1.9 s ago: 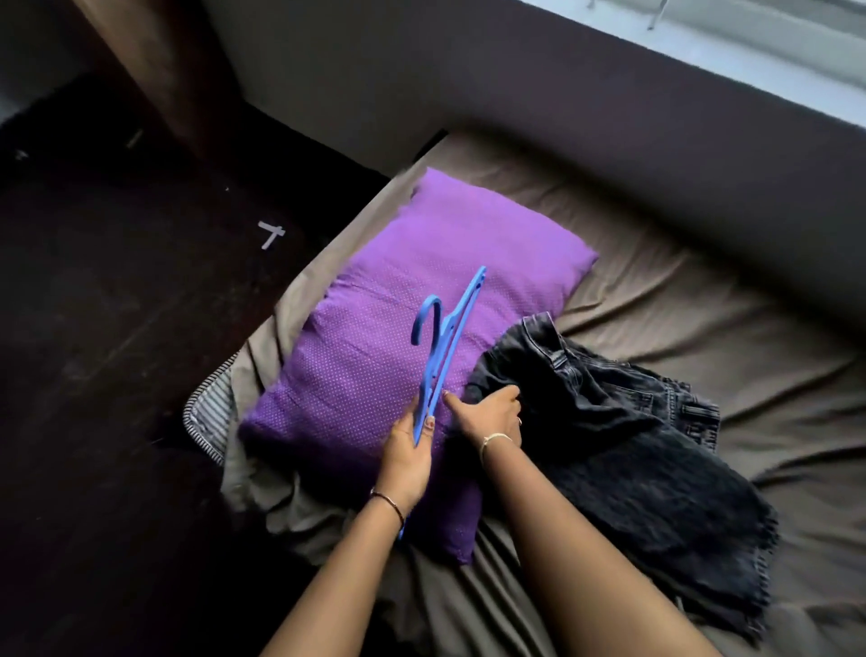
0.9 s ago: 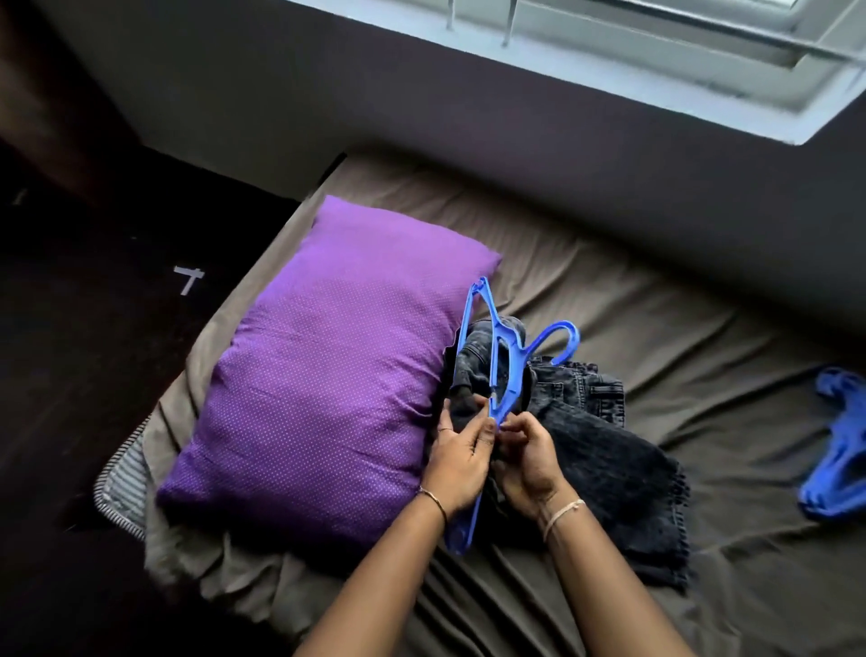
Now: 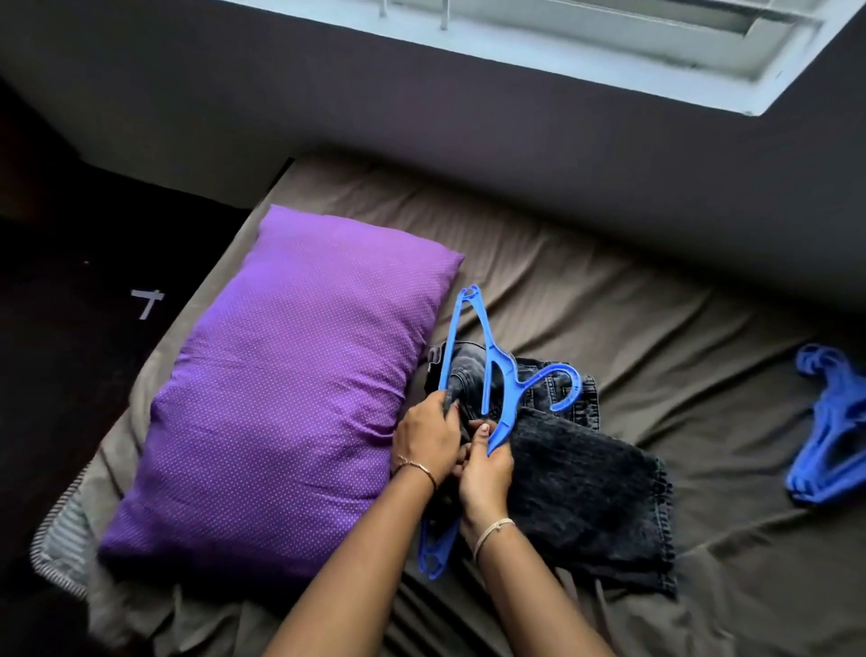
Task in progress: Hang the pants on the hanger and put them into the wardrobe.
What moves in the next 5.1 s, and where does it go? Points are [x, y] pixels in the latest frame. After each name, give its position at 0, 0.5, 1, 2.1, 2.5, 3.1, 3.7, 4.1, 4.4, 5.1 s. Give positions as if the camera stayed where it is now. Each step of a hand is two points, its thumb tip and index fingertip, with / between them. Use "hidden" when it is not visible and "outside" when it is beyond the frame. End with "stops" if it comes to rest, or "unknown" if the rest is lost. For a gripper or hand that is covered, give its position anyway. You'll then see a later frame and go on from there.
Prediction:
black denim pants: [568, 474] [591, 482] [594, 479] [532, 434] [520, 421] [452, 415] [538, 439] [655, 451] [598, 421] [515, 371]
blue plastic hanger: [490, 406] [527, 394] [520, 402] [569, 415] [595, 400] [583, 364] [545, 332] [661, 234] [635, 203] [432, 195]
left hand: [454, 399]/[450, 404] [484, 414]/[489, 406] [500, 390]/[476, 388] [474, 331]/[516, 345] [450, 326]/[511, 333] [344, 362]/[400, 373] [460, 337]/[399, 276] [632, 266]/[612, 266] [645, 236]/[647, 243] [473, 143]/[493, 191]
right hand: [483, 426]/[469, 427] [528, 416]/[519, 425] [503, 428]/[492, 425] [561, 437]/[558, 443] [590, 421]/[585, 426] [578, 392]/[571, 398] [586, 363]/[581, 379] [756, 219]/[763, 252] [680, 181]/[686, 155] [598, 335]/[529, 337]

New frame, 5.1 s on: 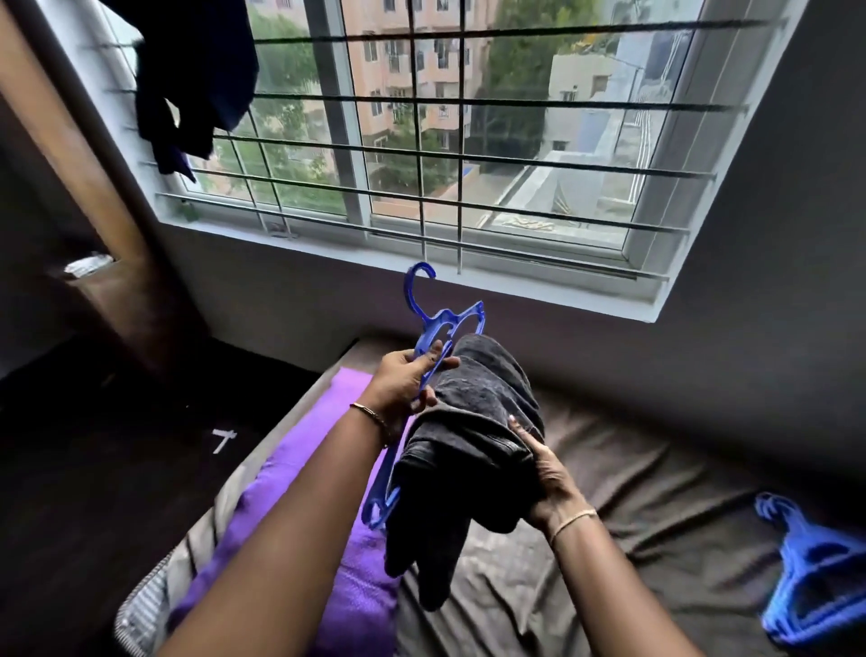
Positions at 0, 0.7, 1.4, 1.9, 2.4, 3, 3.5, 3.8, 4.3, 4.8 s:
black denim pants: [467, 440] [478, 405] [503, 412] [435, 440] [338, 486] outside hidden hidden hidden hidden
blue plastic hanger: [426, 359] [413, 364] [446, 329] [424, 327] [225, 353] outside hidden hidden hidden hidden
left hand: [438, 344]/[449, 359] [415, 364]/[424, 377] [450, 301]/[454, 310] [433, 272]/[426, 287] [265, 290]/[270, 313] outside unknown
right hand: [500, 420]/[476, 427] [498, 387]/[482, 395] [564, 423]/[554, 421] [442, 369]/[434, 345] [359, 439]/[374, 395] outside unknown

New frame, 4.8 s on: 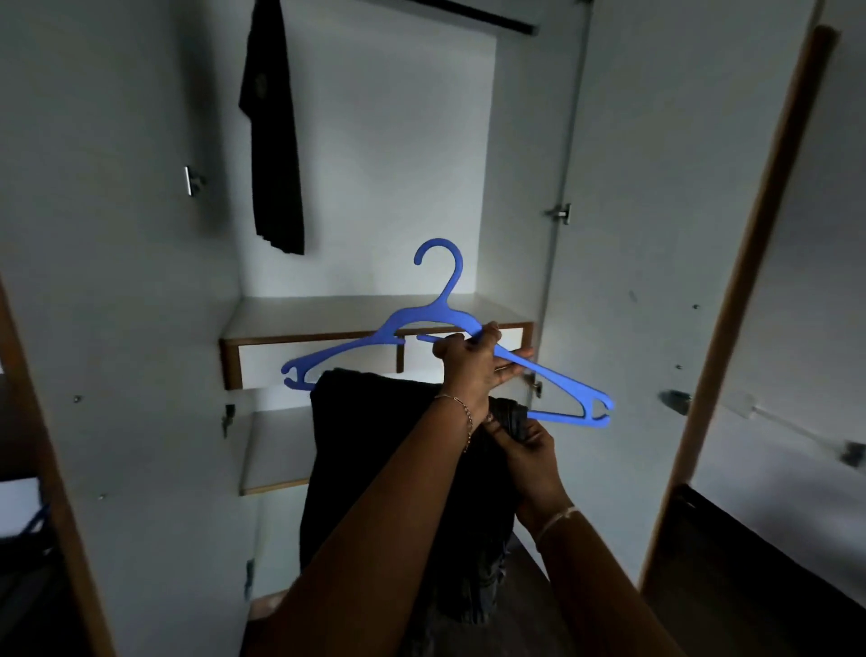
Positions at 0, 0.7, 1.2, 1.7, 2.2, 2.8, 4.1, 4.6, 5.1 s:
black denim pants: [413, 474] [426, 311] [377, 235] [344, 166] [316, 104] [294, 88] [298, 98] [327, 109] hidden
blue plastic hanger: [436, 336] [418, 229] [378, 173] [348, 102] [319, 37] [295, 21] [286, 8] [286, 8] hidden
left hand: [499, 325]/[488, 328] [445, 238]/[436, 241] [367, 222]/[361, 212] [351, 150]/[343, 133] [325, 106]/[314, 77] [277, 77]/[246, 38] [289, 128]/[263, 103] [285, 202]/[252, 176] [180, 398]/[109, 392]
right hand: [485, 418]/[477, 411] [451, 272]/[447, 267] [401, 198]/[403, 199] [365, 112]/[370, 111] [334, 39]/[338, 39] [305, 18]/[308, 18] [294, 113]/[300, 89] [283, 202]/[277, 179] [183, 367]/[159, 342]

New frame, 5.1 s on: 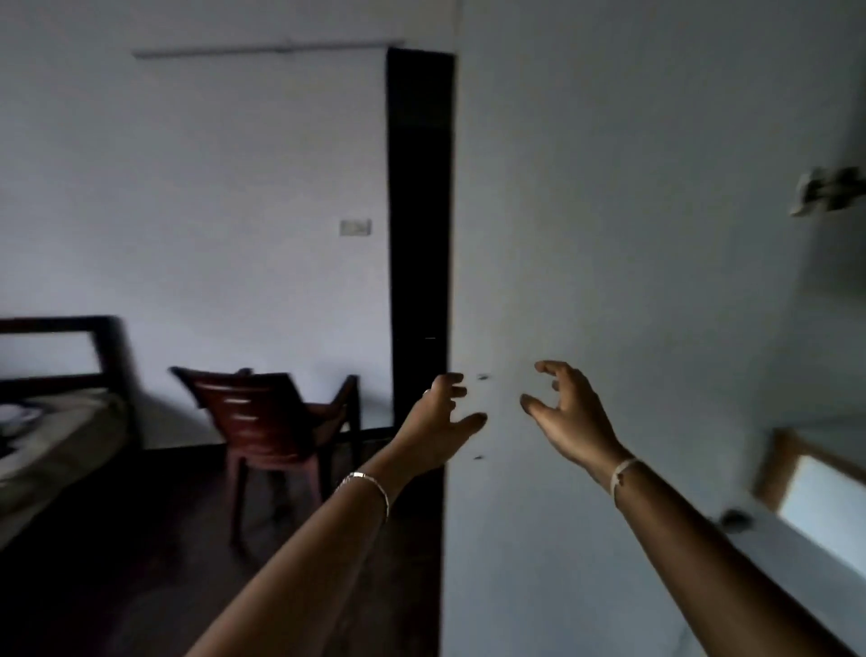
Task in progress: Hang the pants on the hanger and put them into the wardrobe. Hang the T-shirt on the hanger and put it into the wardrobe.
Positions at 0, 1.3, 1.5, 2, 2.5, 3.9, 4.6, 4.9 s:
left hand: [483, 418]/[457, 379] outside outside outside outside outside outside outside
right hand: [521, 397]/[536, 365] outside outside outside outside outside outside outside

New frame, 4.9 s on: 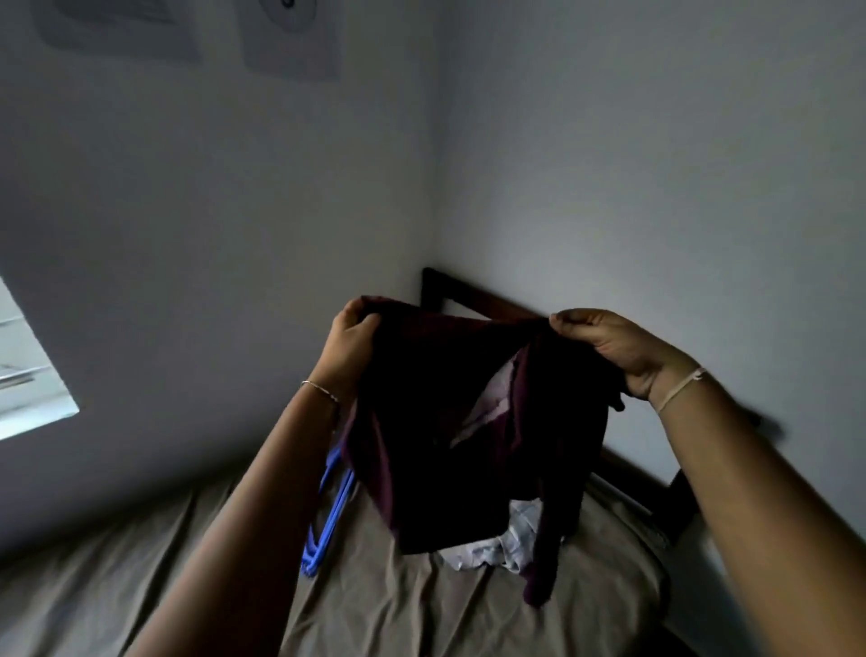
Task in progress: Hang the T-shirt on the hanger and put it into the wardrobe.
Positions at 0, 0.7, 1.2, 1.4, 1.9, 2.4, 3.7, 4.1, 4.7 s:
maroon printed T-shirt: [474, 420] [476, 408] [470, 393] [457, 376] [429, 392] [393, 410] [378, 474] [377, 473] [405, 486]
left hand: [381, 321]/[396, 307] [398, 229]/[407, 219] [370, 292]/[336, 269] [336, 231]/[345, 226] [417, 227]/[432, 201] [375, 383]/[377, 353] [406, 344]/[422, 363] [388, 354]/[405, 367] [402, 412]/[403, 403]
right hand: [548, 322]/[540, 329] [550, 289]/[551, 311] [540, 259]/[535, 265] [536, 251]/[523, 252] [455, 294]/[464, 259] [419, 259]/[417, 238] [413, 343]/[401, 351] [401, 346]/[398, 355] [399, 343]/[414, 343]

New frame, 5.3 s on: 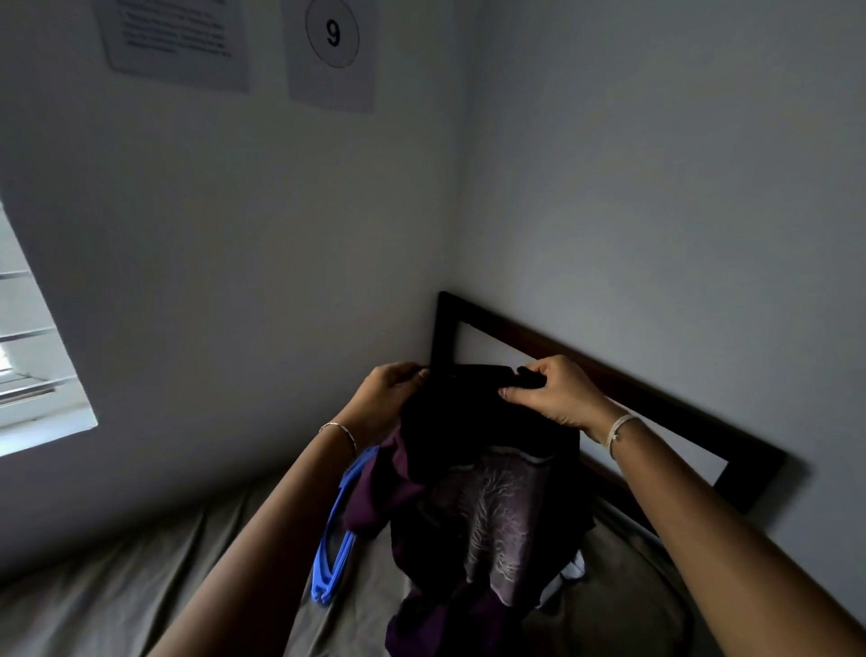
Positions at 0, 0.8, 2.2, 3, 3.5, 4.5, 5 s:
maroon printed T-shirt: [474, 501] [456, 532] [424, 623] [435, 598] [424, 599] [416, 602] [431, 561]
blue plastic hanger: [336, 528] [336, 528] [341, 495] [375, 494] [372, 488] [350, 483] [416, 448]
left hand: [426, 373]/[433, 383] [410, 459]/[407, 463] [318, 542]/[318, 545] [324, 550]/[333, 551] [331, 558]/[337, 555] [305, 569]/[311, 562] [343, 512]/[350, 506]
right hand: [500, 394]/[517, 400] [492, 434]/[483, 448] [407, 520]/[401, 532] [438, 493]/[435, 504] [424, 507]/[423, 519] [394, 515]/[394, 526] [446, 439]/[440, 464]

